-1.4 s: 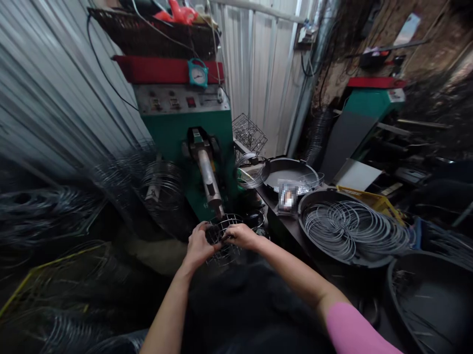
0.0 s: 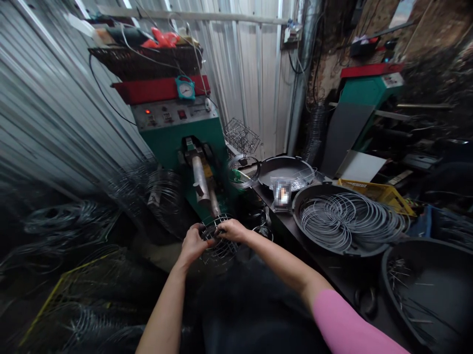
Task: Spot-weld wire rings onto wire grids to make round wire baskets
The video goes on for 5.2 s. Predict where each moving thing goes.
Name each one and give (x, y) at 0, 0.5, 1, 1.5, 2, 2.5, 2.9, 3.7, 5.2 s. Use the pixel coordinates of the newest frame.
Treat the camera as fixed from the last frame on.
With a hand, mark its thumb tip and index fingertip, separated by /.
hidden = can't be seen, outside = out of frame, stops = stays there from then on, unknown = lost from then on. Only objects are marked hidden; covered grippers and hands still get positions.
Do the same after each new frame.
round wire basket: (218, 240) (217, 237) (219, 240) (218, 237) (215, 234) (214, 227) (212, 223) (219, 232) (216, 248)
small dark metal hand tool: (220, 231) (218, 230) (222, 235) (220, 235) (218, 226) (223, 218) (223, 213) (256, 247) (262, 255)
right hand: (217, 236)/(214, 235) (217, 236)/(214, 235) (220, 239)/(216, 239) (221, 237)/(216, 237) (219, 230)/(215, 231) (221, 223)/(217, 220) (222, 214)/(219, 216) (254, 245)/(254, 243) (259, 257)/(256, 257)

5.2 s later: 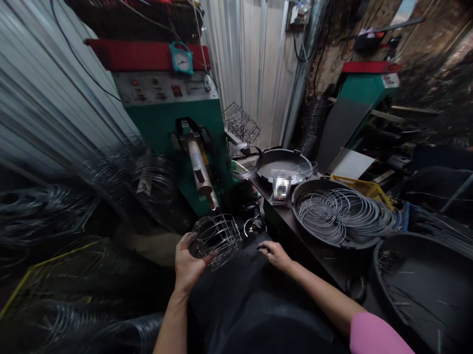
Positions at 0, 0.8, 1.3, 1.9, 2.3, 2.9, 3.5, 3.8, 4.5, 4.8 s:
round wire basket: (217, 241) (226, 244) (224, 242) (224, 239) (222, 233) (217, 228) (215, 222) (215, 221) (212, 217) (212, 216)
small dark metal hand tool: (262, 248) (234, 235) (232, 237) (228, 236) (225, 232) (220, 225) (218, 216) (218, 216) (241, 229) (256, 238)
left hand: (214, 250)/(195, 234) (226, 251)/(218, 230) (224, 249)/(216, 230) (220, 246)/(214, 228) (217, 240)/(213, 223) (215, 231)/(209, 215) (214, 225)/(208, 210) (214, 224)/(207, 210) (212, 217)/(203, 204) (210, 214)/(201, 203)
right hand: (260, 250)/(257, 250) (234, 241)/(228, 240) (234, 245)/(226, 243) (228, 240)/(222, 241) (225, 236)/(220, 236) (220, 227)/(215, 227) (218, 220)/(214, 220) (218, 219)/(214, 219) (235, 221)/(235, 223) (250, 233)/(249, 232)

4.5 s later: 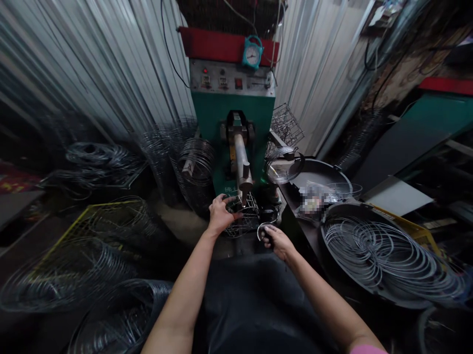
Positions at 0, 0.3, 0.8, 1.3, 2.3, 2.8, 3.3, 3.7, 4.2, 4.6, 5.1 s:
round wire basket: (241, 214) (240, 214) (246, 227) (248, 225) (243, 230) (240, 239) (249, 246) (249, 247) (248, 247) (248, 243) (244, 230)
small dark metal hand tool: (267, 236) (279, 250) (289, 265) (287, 263) (290, 275) (289, 271) (264, 241) (257, 244) (254, 249) (254, 244) (249, 234)
left hand: (240, 215)/(235, 199) (239, 211)/(233, 197) (245, 228)/(240, 212) (245, 225)/(238, 211) (232, 237)/(223, 226) (232, 247)/(218, 229) (249, 256)/(242, 232) (245, 257)/(243, 233) (246, 255)/(236, 223) (243, 246)/(237, 219) (239, 236)/(236, 210)
right hand: (262, 227)/(262, 228) (273, 244)/(272, 241) (287, 258)/(287, 257) (282, 264)/(279, 263) (285, 277)/(282, 275) (283, 275)/(280, 273) (258, 255)/(258, 243) (256, 251)/(250, 248) (254, 259)/(246, 251) (251, 249)/(246, 246) (248, 236)/(243, 235)

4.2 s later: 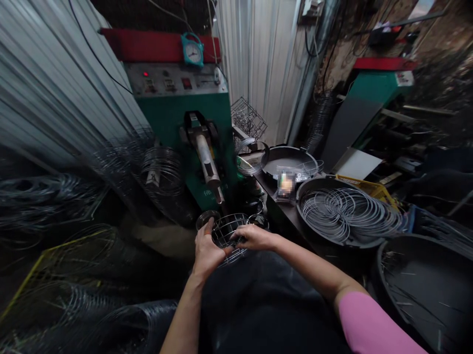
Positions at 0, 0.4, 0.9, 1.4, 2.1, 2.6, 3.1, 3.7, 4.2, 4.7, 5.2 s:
round wire basket: (231, 237) (230, 233) (224, 223) (223, 218) (220, 212) (219, 208) (216, 210) (226, 229) (232, 231) stops
small dark metal hand tool: (236, 237) (235, 233) (229, 225) (226, 218) (231, 203) (258, 223) (264, 237) (249, 230) (242, 228) (242, 229) (235, 232)
left hand: (230, 245)/(214, 218) (226, 238)/(215, 215) (221, 229)/(212, 207) (220, 221)/(210, 200) (219, 212)/(207, 195) (219, 205)/(204, 191) (211, 218)/(195, 210) (225, 239)/(212, 214) (230, 242)/(221, 217) (232, 243)/(222, 216) (228, 241)/(217, 214)
right hand: (238, 246)/(229, 241) (234, 238)/(228, 237) (228, 227)/(224, 227) (225, 218)/(221, 219) (227, 209)/(225, 203) (256, 220)/(253, 219) (262, 237)/(260, 236) (249, 240)/(243, 232) (238, 232)/(237, 232) (238, 233)/(235, 233) (235, 241)/(229, 236)

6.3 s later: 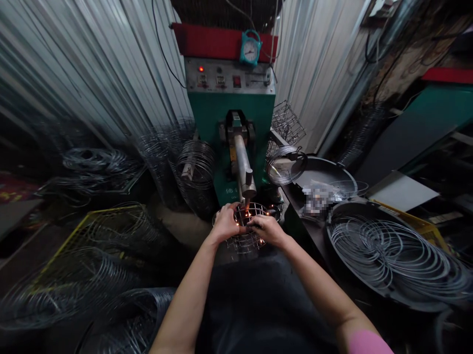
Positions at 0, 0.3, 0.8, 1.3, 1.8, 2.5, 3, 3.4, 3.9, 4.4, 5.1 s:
round wire basket: (248, 229) (246, 223) (244, 217) (245, 216) (248, 222) (240, 221) (246, 238) (252, 242) (252, 246) (251, 245) (248, 239)
small dark metal hand tool: (251, 225) (251, 217) (258, 213) (264, 214) (281, 260) (287, 268) (282, 261) (265, 236) (260, 248) (258, 245) (255, 240)
left hand: (246, 229)/(240, 205) (245, 222)/(237, 199) (245, 218)/(235, 197) (246, 216)/(237, 196) (247, 221)/(234, 198) (236, 233)/(221, 218) (244, 250)/(226, 224) (253, 253)/(243, 222) (251, 252)/(242, 222) (249, 251)/(241, 220) (246, 244)/(239, 216)
right hand: (251, 227)/(246, 228) (250, 220)/(245, 221) (256, 215)/(252, 212) (260, 218)/(260, 216) (277, 255)/(276, 253) (286, 271)/(280, 268) (279, 266)/(275, 263) (263, 246)/(259, 239) (260, 255)/(252, 248) (257, 250)/(250, 247) (253, 243)/(248, 242)

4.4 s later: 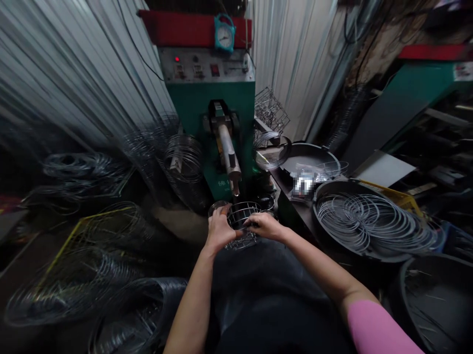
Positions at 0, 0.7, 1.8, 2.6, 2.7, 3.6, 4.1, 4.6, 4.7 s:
round wire basket: (242, 225) (240, 220) (236, 207) (234, 200) (232, 201) (238, 217) (247, 223) (245, 221) (245, 220)
small dark metal hand tool: (249, 224) (246, 221) (242, 201) (279, 241) (281, 246) (281, 244) (259, 217) (250, 223) (250, 221)
left hand: (241, 230)/(231, 204) (238, 225)/(230, 201) (236, 207)/(223, 188) (233, 201)/(216, 183) (230, 204)/(208, 188) (229, 225)/(216, 210) (246, 233)/(235, 207) (242, 228)/(233, 203) (241, 227)/(233, 202)
right hand: (248, 228)/(242, 227) (244, 224)/(239, 223) (240, 204)/(237, 204) (278, 244)/(275, 244) (280, 247)/(277, 247) (279, 246)/(275, 246) (256, 226)/(254, 220) (251, 229)/(243, 224) (250, 226)/(242, 224)

